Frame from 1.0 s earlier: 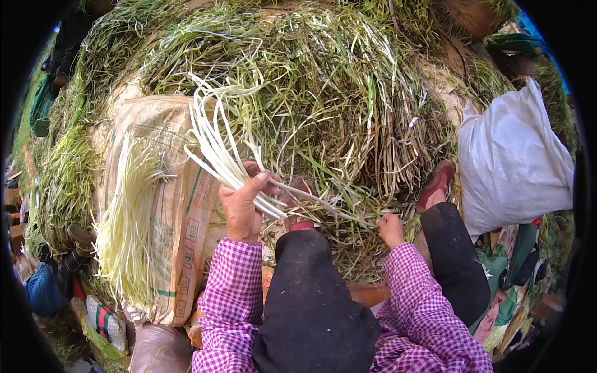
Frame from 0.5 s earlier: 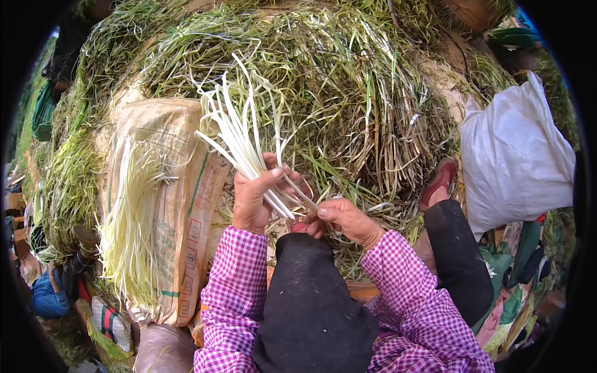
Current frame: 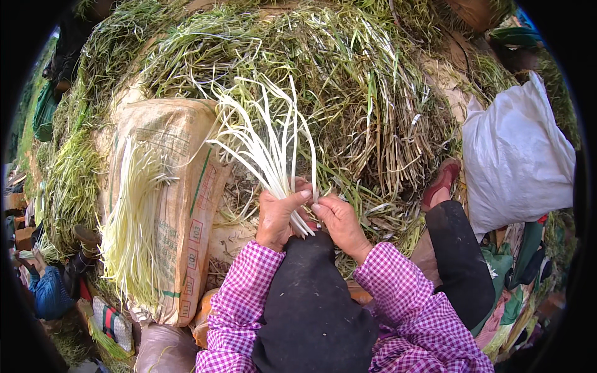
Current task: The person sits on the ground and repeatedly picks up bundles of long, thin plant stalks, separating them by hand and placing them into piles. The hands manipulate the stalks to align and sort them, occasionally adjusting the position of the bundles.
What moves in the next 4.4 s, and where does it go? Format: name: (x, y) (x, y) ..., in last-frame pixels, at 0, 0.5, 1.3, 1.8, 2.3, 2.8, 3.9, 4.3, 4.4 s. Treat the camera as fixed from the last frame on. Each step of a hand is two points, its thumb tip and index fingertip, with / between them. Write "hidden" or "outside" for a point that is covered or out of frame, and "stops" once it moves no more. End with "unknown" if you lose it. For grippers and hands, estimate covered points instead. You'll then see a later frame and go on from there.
bundle of peeled white stalks: (273, 168) (271, 172) (254, 173) (231, 167) (235, 168) (273, 180) (273, 162) (240, 167) (246, 163)
single pale stalk: (312, 159) (313, 164) (266, 170) (254, 161) (261, 164) (299, 173) hidden hidden hidden
left hand: (306, 193)/(302, 181) (302, 197)/(300, 186) (286, 194)/(287, 191) (258, 172)/(256, 169) (265, 174)/(263, 171) (302, 202)/(304, 190) (299, 180)/(314, 169) (254, 156)/(265, 160) (263, 158)/(272, 161)
right hand: (314, 208)/(310, 206) (327, 205)/(327, 212) (359, 189)/(356, 196) (314, 217)/(308, 222) (337, 217)/(337, 210) (315, 214)/(307, 214) (285, 206)/(285, 210) (352, 212)/(354, 222) (355, 194)/(354, 198)

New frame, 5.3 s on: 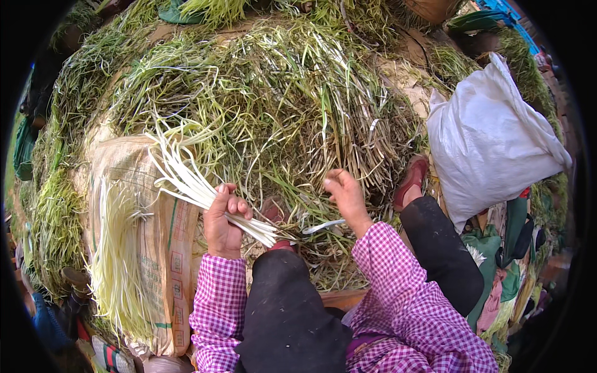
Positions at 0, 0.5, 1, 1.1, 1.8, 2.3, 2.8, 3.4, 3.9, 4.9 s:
bundle of peeled white stalks: (203, 191) (213, 192) (212, 192) (211, 193) (226, 193) (232, 189) (214, 194) (249, 185) (217, 200) (198, 202)
single green leafy stalk: hidden hidden (336, 126) (334, 127) (280, 179) (261, 190) (246, 198) (274, 177) (235, 192) (221, 192)
left hand: (223, 185)/(232, 186) (240, 194)/(245, 195) (241, 198)/(245, 198) (239, 198)/(244, 198) (264, 208)/(261, 197) (270, 210)/(262, 203) (251, 205)/(246, 200) (283, 204)/(278, 197) (250, 216)/(244, 209) (217, 198)/(216, 192)
right hand: (324, 181)/(324, 178) (283, 236)/(281, 234) (338, 153)/(342, 150) (341, 150)/(343, 148) (293, 228)/(290, 236) (284, 231)/(281, 231) (319, 237)/(319, 243) (286, 194)/(286, 190) (386, 160)/(381, 160) (278, 220)/(266, 226)

